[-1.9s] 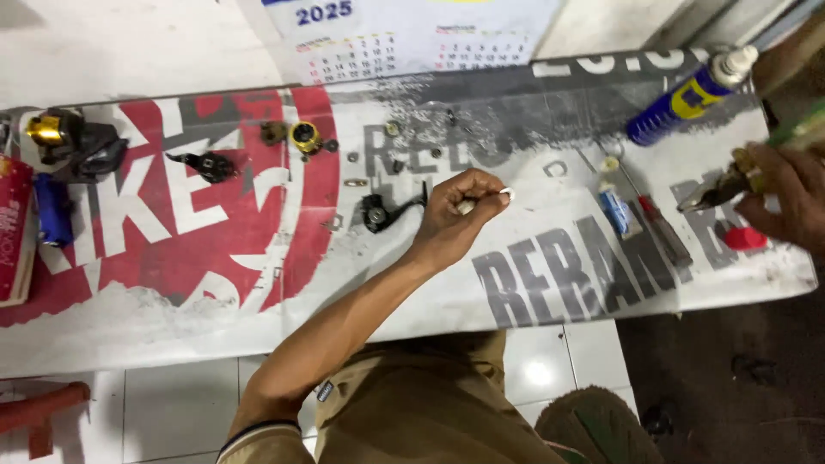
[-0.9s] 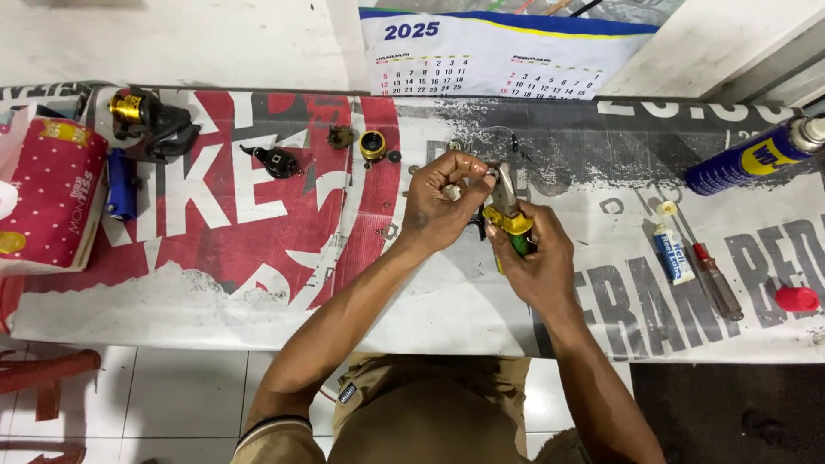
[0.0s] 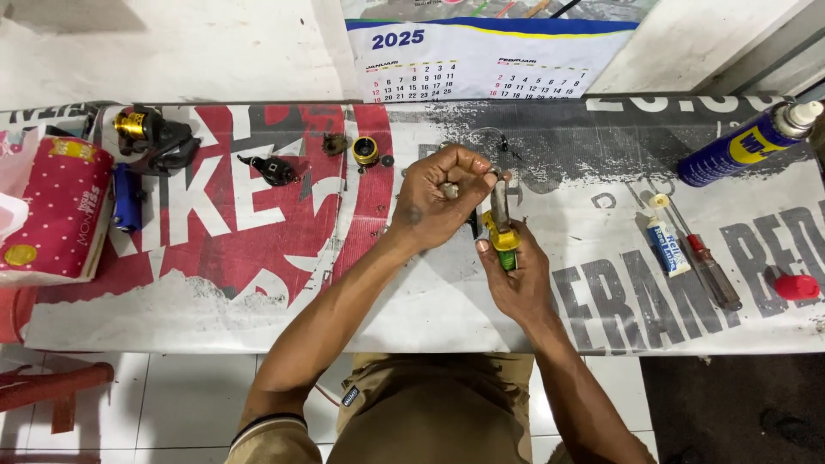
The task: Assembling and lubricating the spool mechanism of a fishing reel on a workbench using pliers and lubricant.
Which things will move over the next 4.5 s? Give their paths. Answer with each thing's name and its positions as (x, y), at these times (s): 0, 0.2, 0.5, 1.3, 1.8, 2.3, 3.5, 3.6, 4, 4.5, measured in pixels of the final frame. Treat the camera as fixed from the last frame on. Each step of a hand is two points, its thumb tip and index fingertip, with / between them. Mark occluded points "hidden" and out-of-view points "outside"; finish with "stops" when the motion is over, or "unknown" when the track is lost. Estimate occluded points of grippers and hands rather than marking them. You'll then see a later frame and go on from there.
green and yellow pliers: (501, 232) (499, 232) (501, 232) (501, 236) (499, 231) (495, 237) (482, 261) (478, 261) (465, 268) (436, 264)
small metal ring bearing: (495, 173) (494, 171) (497, 172) (498, 179) (498, 178) (488, 181) (526, 211) (536, 208) (519, 226) (480, 219)
left hand: (487, 176)/(487, 170) (485, 174)/(489, 167) (485, 178)/(487, 172) (485, 180)/(488, 178) (520, 255)/(504, 208) (520, 250)/(512, 219) (490, 270)/(486, 243) (480, 270)/(493, 231) (477, 273)/(482, 236) (449, 269)/(446, 232)
right hand: (483, 247)/(489, 236) (483, 243)/(487, 230) (484, 243)/(490, 228) (489, 246)/(495, 228) (483, 243)/(493, 228) (477, 265)/(505, 242) (538, 214)/(537, 204) (549, 209)/(545, 203) (522, 232)/(523, 227) (485, 223)/(481, 217)

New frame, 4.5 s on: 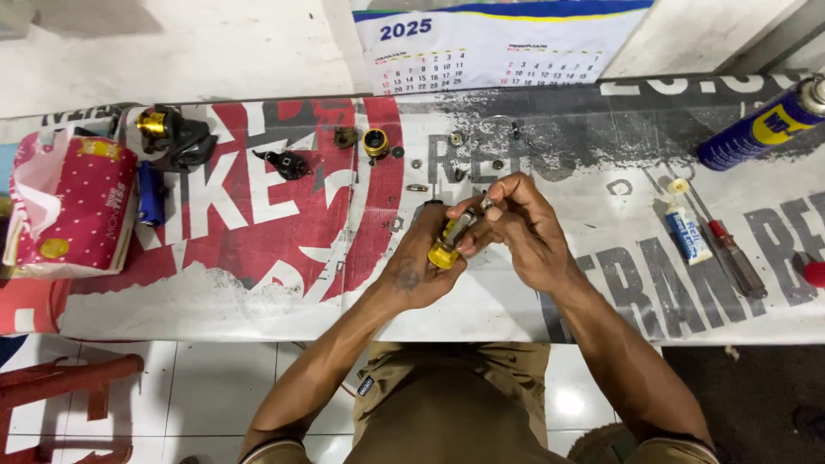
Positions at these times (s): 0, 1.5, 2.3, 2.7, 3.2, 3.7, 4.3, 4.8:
green and yellow pliers: (445, 251) (472, 239) (478, 231) (483, 228) (485, 230) (486, 232) (484, 235) (470, 229)
small metal ring bearing: (487, 204) (517, 190) (524, 183) (534, 178) (537, 180) (538, 182) (535, 187) (524, 184)
left hand: (458, 256)/(454, 219) (476, 252)/(471, 223) (484, 241)/(478, 218) (488, 238)/(482, 219) (490, 245)/(482, 219) (489, 240)/(484, 220) (486, 242)/(480, 219) (473, 248)/(465, 218)
right hand: (492, 207)/(489, 202) (520, 198)/(522, 191) (530, 178)/(526, 177) (539, 181)/(539, 174) (542, 179)/(546, 178) (543, 179)/(550, 180) (542, 193)/(555, 190) (530, 191)/(533, 183)

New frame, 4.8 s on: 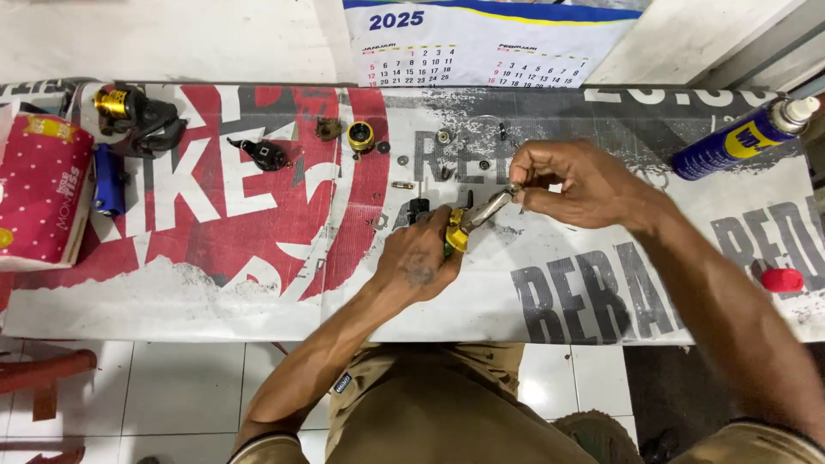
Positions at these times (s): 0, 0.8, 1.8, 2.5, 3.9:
green and yellow pliers: (458, 232) (444, 231) (435, 228) (434, 240) (435, 241)
small metal ring bearing: (513, 189) (504, 194) (504, 203) (493, 209) (493, 214)
left hand: (460, 252)/(452, 220) (440, 254)/(435, 219) (420, 250)/(419, 220) (429, 262)/(423, 223) (429, 264)/(422, 223)
right hand: (519, 197)/(523, 189) (507, 195)/(508, 197) (513, 203)/(512, 202) (492, 212)/(492, 212) (503, 218)/(503, 214)

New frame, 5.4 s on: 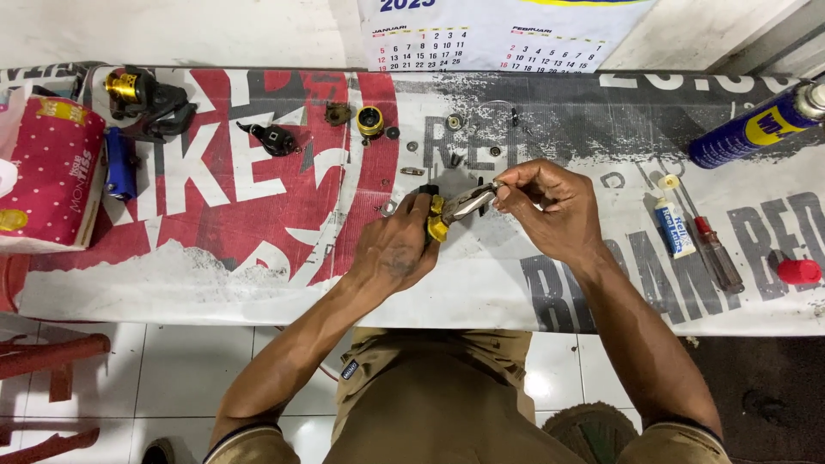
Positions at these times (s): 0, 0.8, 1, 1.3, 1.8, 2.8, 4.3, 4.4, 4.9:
green and yellow pliers: (438, 220) (440, 216) (441, 215) (439, 216) (438, 217) (428, 220) (470, 217) (487, 213) (636, 191)
small metal ring bearing: (496, 187) (500, 183) (499, 182) (497, 181) (500, 190) (493, 195) (500, 203) (513, 205) (612, 201)
left hand: (431, 241)/(426, 206) (434, 236)/(429, 202) (435, 235)/(430, 199) (434, 235)/(427, 202) (437, 238)/(428, 197) (422, 236)/(418, 214) (479, 238)/(485, 241) (499, 228)/(496, 226) (640, 198)/(602, 224)
right hand: (499, 189)/(500, 181) (502, 184)/(503, 177) (503, 182)/(504, 177) (499, 183)/(502, 179) (506, 192)/(504, 185) (501, 195)/(500, 196) (504, 207)/(504, 199) (517, 209)/(518, 202) (608, 210)/(607, 206)

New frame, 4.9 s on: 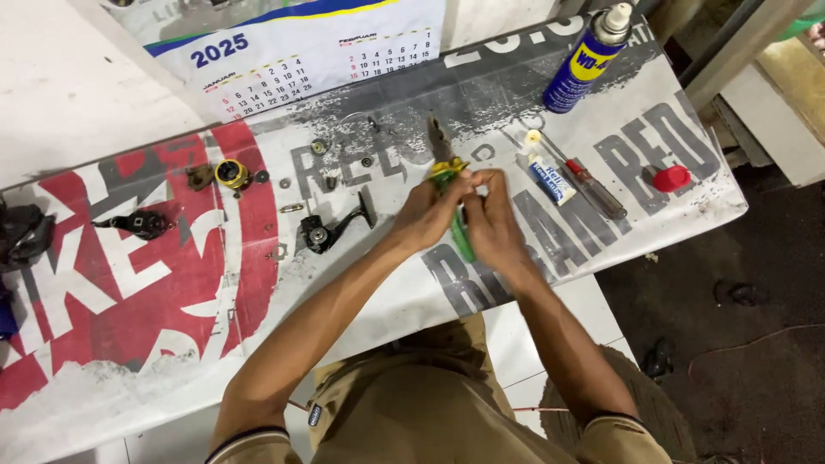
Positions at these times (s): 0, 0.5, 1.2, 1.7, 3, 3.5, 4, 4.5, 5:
green and yellow pliers: (447, 174) (480, 145) (598, 158) (612, 126) (581, 135) stops
small metal ring bearing: (469, 178) (493, 153) (527, 182) (518, 205) (245, 203) (230, 192) (220, 176) (224, 179) (234, 184)
small crumpled tissue wad: hidden hidden hidden hidden (204, 241) (191, 232) (187, 236) (234, 230) (229, 231)
left hand: (481, 171)/(470, 202) (487, 161)/(473, 184) (525, 186)/(513, 198) (520, 209)/(506, 220) (221, 206)/(230, 184) (231, 197)/(214, 183) (216, 216)/(187, 186) (259, 208)/(233, 173) (248, 201)/(237, 169)
right hand: (468, 189)/(469, 184) (497, 154)/(499, 151) (618, 162)/(625, 154) (633, 129)/(639, 125) (258, 201)/(264, 196) (244, 190)/(250, 187) (249, 174)/(243, 172) (217, 186)/(206, 183) (237, 188)/(245, 196)

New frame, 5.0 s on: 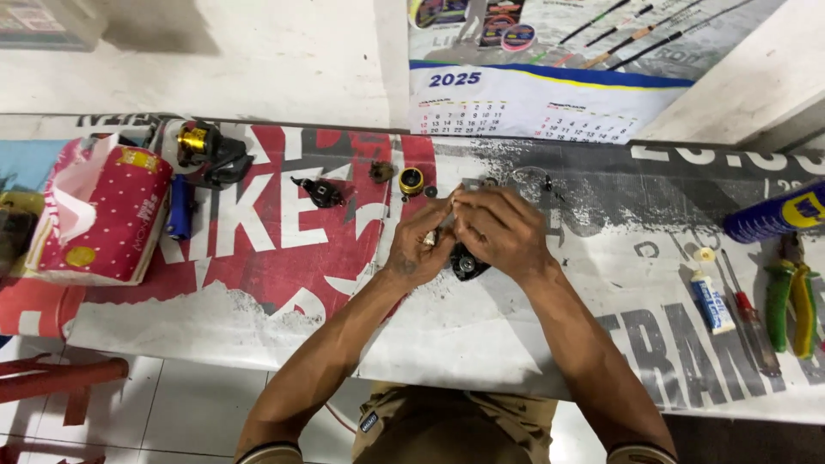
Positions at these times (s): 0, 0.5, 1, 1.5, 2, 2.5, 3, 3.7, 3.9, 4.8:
small metal ring bearing: (454, 202) (457, 215) (450, 214) (462, 221) (469, 216) (477, 212) (473, 223) (472, 226) (472, 225) (466, 219)
left hand: (456, 220)/(460, 191) (442, 218)/(448, 191) (441, 214)/(447, 195) (460, 224)/(462, 204) (461, 222)/(467, 208) (440, 214)/(424, 171) (466, 222)/(472, 205) (466, 230)/(474, 216) (466, 229)/(471, 212) (461, 222)/(463, 211)
right hand: (458, 207)/(460, 216) (463, 216)/(467, 202) (454, 220)/(457, 203) (466, 222)/(470, 214) (486, 213)/(469, 220) (484, 214)/(479, 216) (480, 218)/(479, 223) (481, 220)/(477, 228) (480, 221)/(476, 229) (469, 224)/(476, 216)

